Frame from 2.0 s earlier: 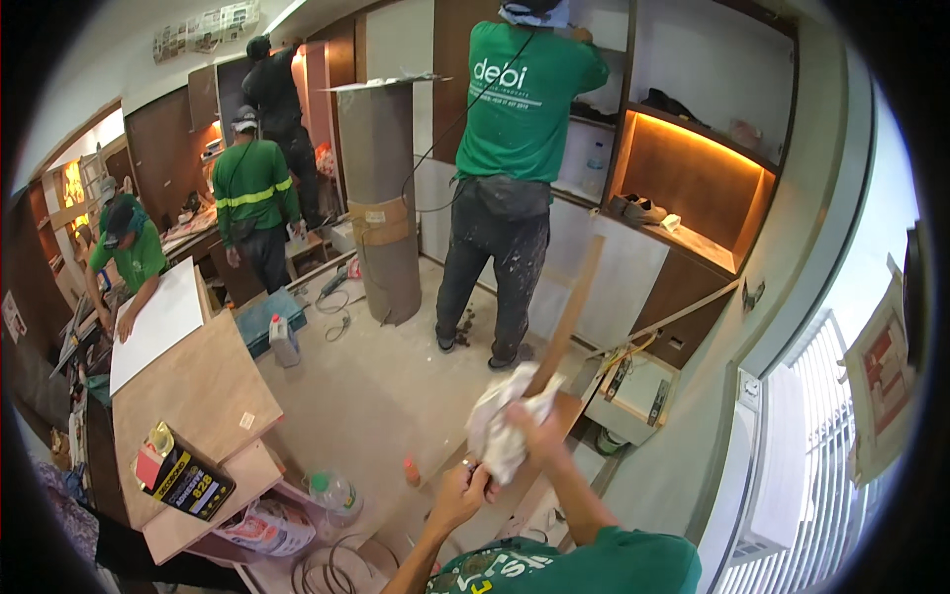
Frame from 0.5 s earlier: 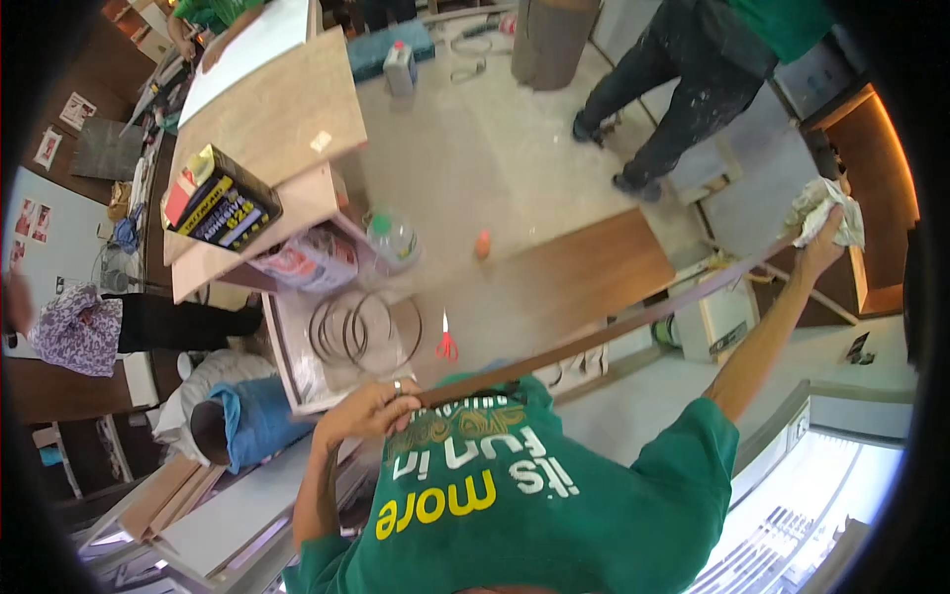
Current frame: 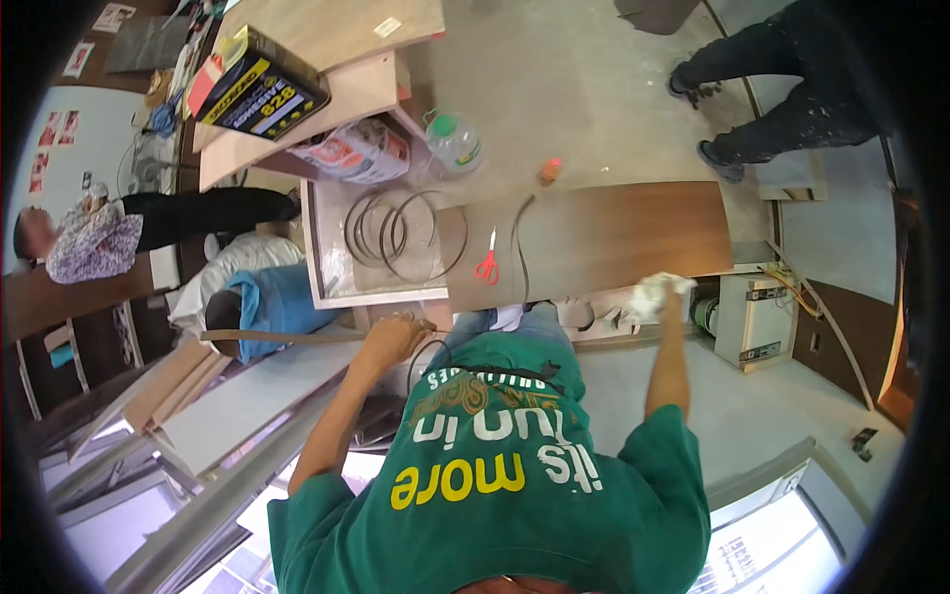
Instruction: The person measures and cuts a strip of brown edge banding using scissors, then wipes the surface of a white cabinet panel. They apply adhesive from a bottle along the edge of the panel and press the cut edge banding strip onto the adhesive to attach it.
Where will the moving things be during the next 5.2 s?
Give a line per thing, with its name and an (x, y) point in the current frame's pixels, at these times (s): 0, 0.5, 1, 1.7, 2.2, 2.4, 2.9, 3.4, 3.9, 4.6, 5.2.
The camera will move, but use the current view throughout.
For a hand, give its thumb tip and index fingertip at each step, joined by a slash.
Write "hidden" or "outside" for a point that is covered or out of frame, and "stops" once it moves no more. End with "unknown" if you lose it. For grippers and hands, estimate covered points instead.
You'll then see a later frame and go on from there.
brown edge banding strip: (356, 337) (424, 297) (462, 276) (480, 274) (489, 272) (489, 278) (515, 263) (535, 272) (555, 271) (563, 281) (640, 277)
white rag: (658, 294) (479, 166) (491, 178) stops
red-capped bottle of yellow glue: (549, 172) (549, 172) (549, 172) (549, 172) (571, 192) (610, 241) (617, 300) (661, 301) (666, 293) (673, 290) (675, 293)
left hand: (425, 335)/(427, 327) (398, 328)/(398, 310) (388, 328)/(391, 312) (378, 321)/(385, 310) (383, 303)/(388, 299) (390, 297)/(396, 298) (409, 283)/(414, 281) (429, 273)/(435, 265) (587, 268)/(599, 260) (601, 279)/(619, 271) (613, 275)/(630, 273)
right hand: (669, 281)/(661, 285) (519, 174)/(533, 173) (509, 284)/(516, 285) (565, 183)/(541, 192) (579, 196)/(567, 191) (623, 252)/(612, 239) (627, 310)/(626, 297) (666, 309)/(665, 300) (674, 302)/(671, 296) (674, 295)/(677, 293) (676, 296)/(680, 296)

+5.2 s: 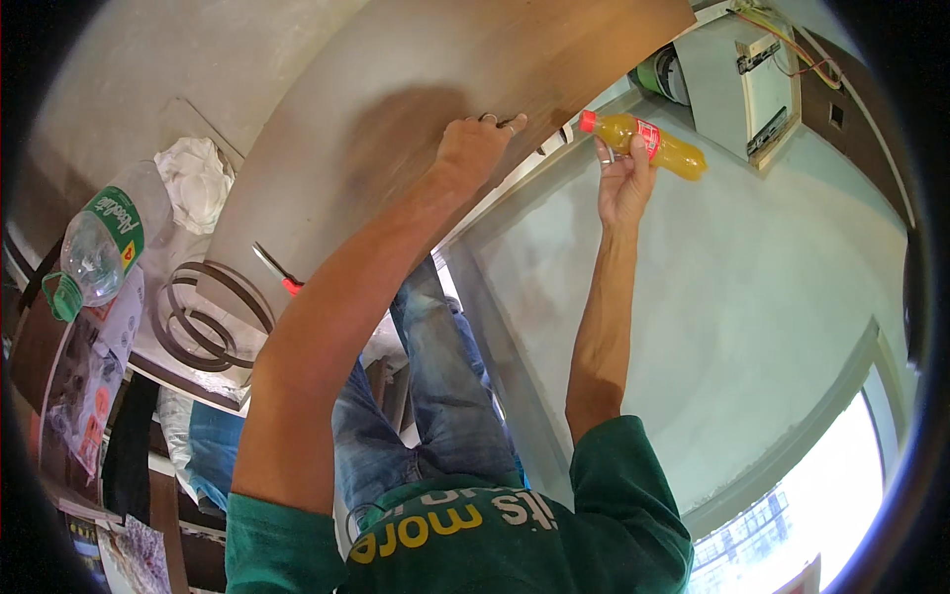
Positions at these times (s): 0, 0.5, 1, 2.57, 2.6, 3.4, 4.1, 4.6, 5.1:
red-capped bottle of yellow glue: (644, 144) (638, 139) (636, 132) (599, 118) (603, 116) (614, 97) (607, 104) (608, 106) (578, 122)
left hand: (493, 141)/(523, 116) (500, 141)/(529, 120) (500, 140)/(526, 122) (501, 136)/(531, 120) (501, 136)/(531, 121) (504, 142)/(529, 121) (501, 149)/(529, 122) (499, 145)/(523, 126) (499, 146)/(511, 136)
right hand: (643, 139)/(645, 125) (647, 136)/(636, 122) (646, 132)/(635, 117) (565, 107)/(592, 85) (564, 108)/(591, 85) (570, 104)/(591, 87) (565, 102)/(587, 83) (563, 110)/(586, 89) (544, 115)/(562, 96)

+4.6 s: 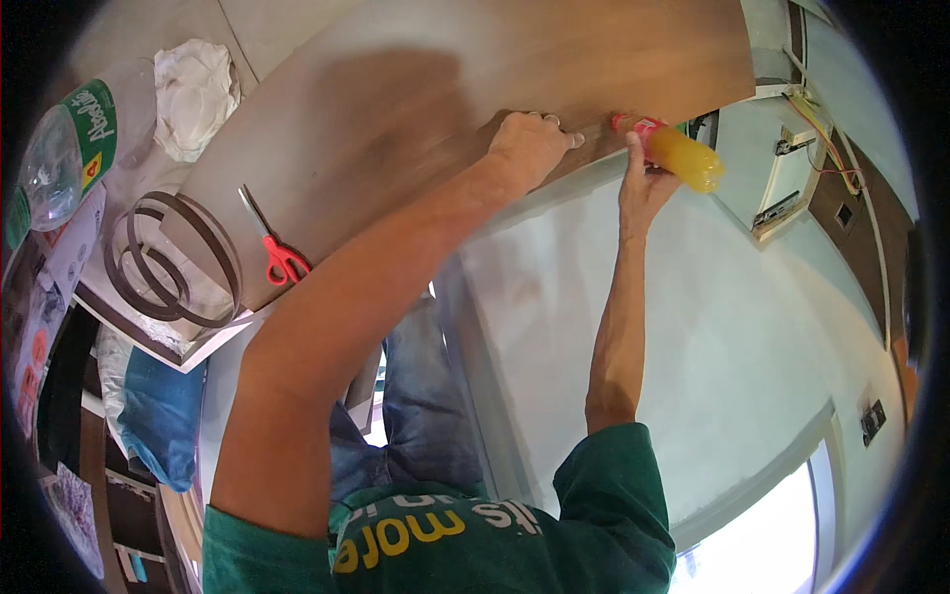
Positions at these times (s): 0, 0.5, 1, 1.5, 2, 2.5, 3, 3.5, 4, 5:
brown edge banding strip: (592, 134) (582, 137) (589, 138) (591, 136) (589, 136) (567, 138) (429, 202) (479, 185) (431, 206) (431, 206)
red-capped bottle of yellow glue: (671, 151) (642, 158) (666, 160) (670, 147) (668, 177) (649, 201) (643, 187) (479, 271) (333, 325) (332, 89)
left hand: (543, 150)/(571, 138) (544, 152)/(557, 145) (546, 145)/(565, 143) (546, 148)/(563, 145) (541, 148)/(564, 144) (528, 166)/(544, 153) (529, 181)/(543, 150) (437, 268)/(490, 232) (327, 337)/(376, 310) (376, 101)/(362, 75)
right hand: (627, 139)/(653, 127) (610, 139)/(634, 127) (623, 143)/(642, 133) (616, 135)/(636, 127) (636, 160)/(659, 153) (670, 211)/(662, 196) (667, 201)/(655, 182) (514, 272)/(468, 255) (367, 310)/(323, 352) (376, 272)/(367, 271)

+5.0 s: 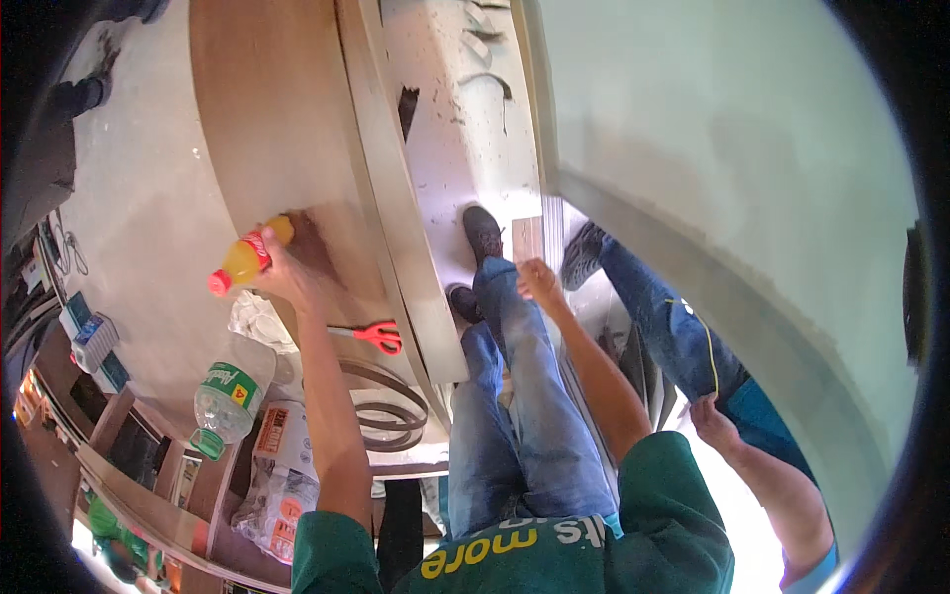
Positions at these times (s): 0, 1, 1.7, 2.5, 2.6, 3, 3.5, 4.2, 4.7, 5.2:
red-capped bottle of yellow glue: (251, 255) (248, 250) (242, 254) (245, 251) (245, 250) (249, 260) (275, 371) (223, 286) (226, 294) (226, 294)
red-handled scissors: (371, 334) (371, 334) (371, 334) (371, 334) (371, 334) (371, 334) (371, 334) (371, 334) (369, 330) (308, 335)
white laminate sheet: (463, 134) (462, 162) (462, 148) (447, 145) (445, 164) (461, 174) (487, 212) (475, 251) (499, 293) (505, 314)
left hand: (268, 230)/(258, 231) (262, 227)/(263, 221) (259, 227)/(261, 224) (270, 220)/(262, 220) (270, 218)/(261, 221) (274, 229)/(264, 228) (293, 331)/(281, 334) (241, 258)/(231, 263) (384, 333)/(364, 331) (314, 339)/(304, 333)
right hand: (519, 265)/(520, 270) (526, 207)/(547, 203) (502, 206)/(511, 215) (494, 264)/(504, 264) (504, 266)/(511, 266) (518, 250)/(528, 252) (557, 236)/(571, 244) (597, 265)/(612, 279) (628, 274)/(640, 281) (636, 281)/(646, 285)

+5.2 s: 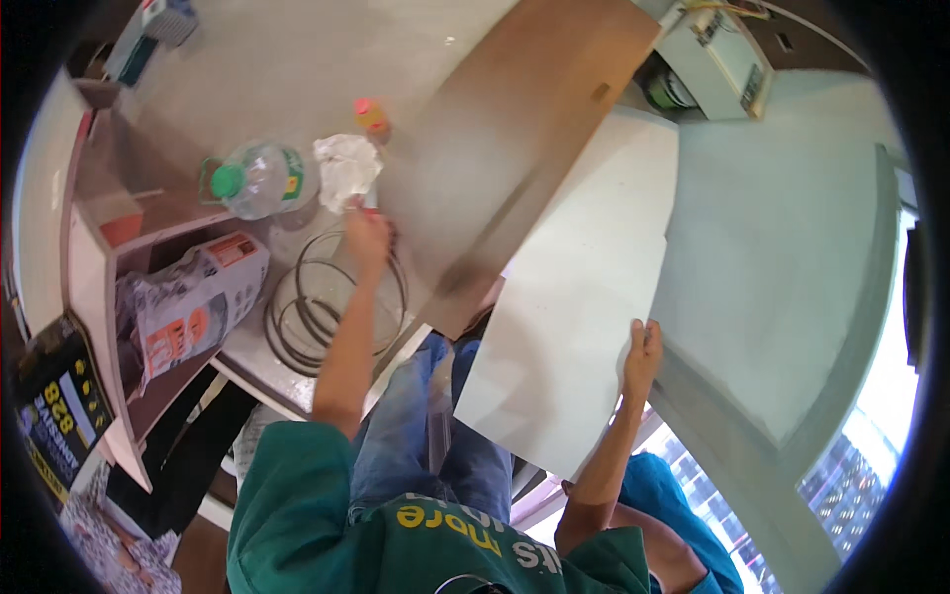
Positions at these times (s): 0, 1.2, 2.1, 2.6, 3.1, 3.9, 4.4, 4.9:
brown edge banding strip: (497, 217) (477, 188) (378, 257) (281, 320) (285, 355) (500, 196) (487, 240) (493, 238)
red-handled scissors: (371, 211) (323, 216) stops
white laminate sheet: (579, 290) (671, 379) (746, 253) (515, 170) (491, 158) (512, 159) stops
left hand: (380, 217)/(371, 206) (404, 302)/(403, 284) (337, 362)/(338, 342) (266, 419)/(265, 401) (264, 471)/(262, 459) (439, 268)/(442, 259) (446, 277)/(451, 265) (449, 276)/(455, 266)
right hand: (638, 321)/(637, 331) (823, 347)/(810, 352) unknown

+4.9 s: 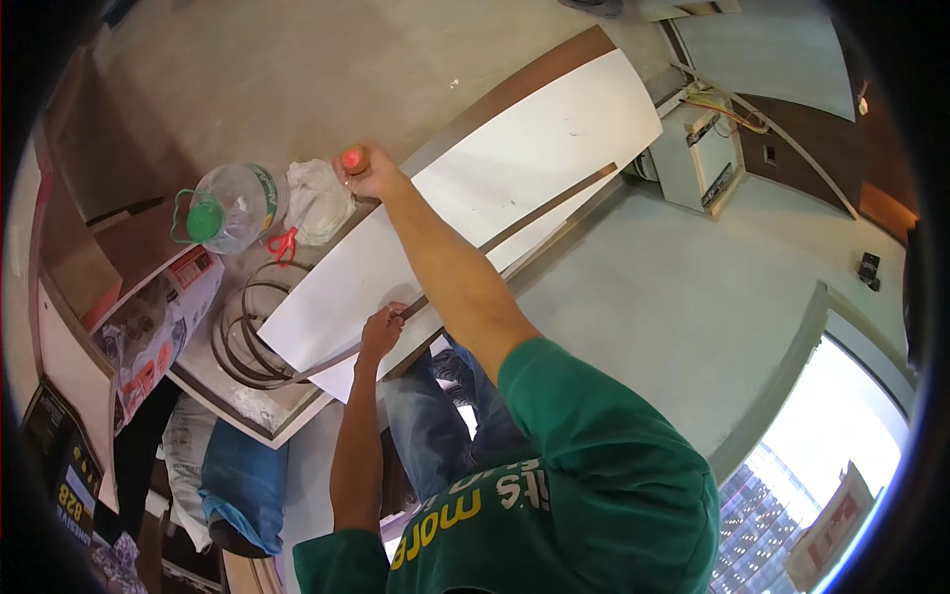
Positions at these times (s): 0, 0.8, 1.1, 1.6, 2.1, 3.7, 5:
brown edge banding strip: (442, 287) (478, 247) (497, 234) (507, 227) stops
red-capped bottle of yellow glue: (355, 162) (663, 177) (676, 178) (665, 173) (656, 165) (643, 145) (626, 157)
left hand: (398, 319)/(404, 309) (413, 302)/(410, 297) (473, 249)/(474, 240) (547, 220)/(551, 192) (555, 207)/(555, 193) (555, 208)/(553, 198) (555, 214)/(553, 195)
right hand: (366, 137)/(345, 150) (661, 184)/(651, 171) (663, 184)/(658, 175) (659, 178)/(652, 170) (652, 168)/(645, 162) (617, 152)/(629, 141) (610, 159)/(615, 151)

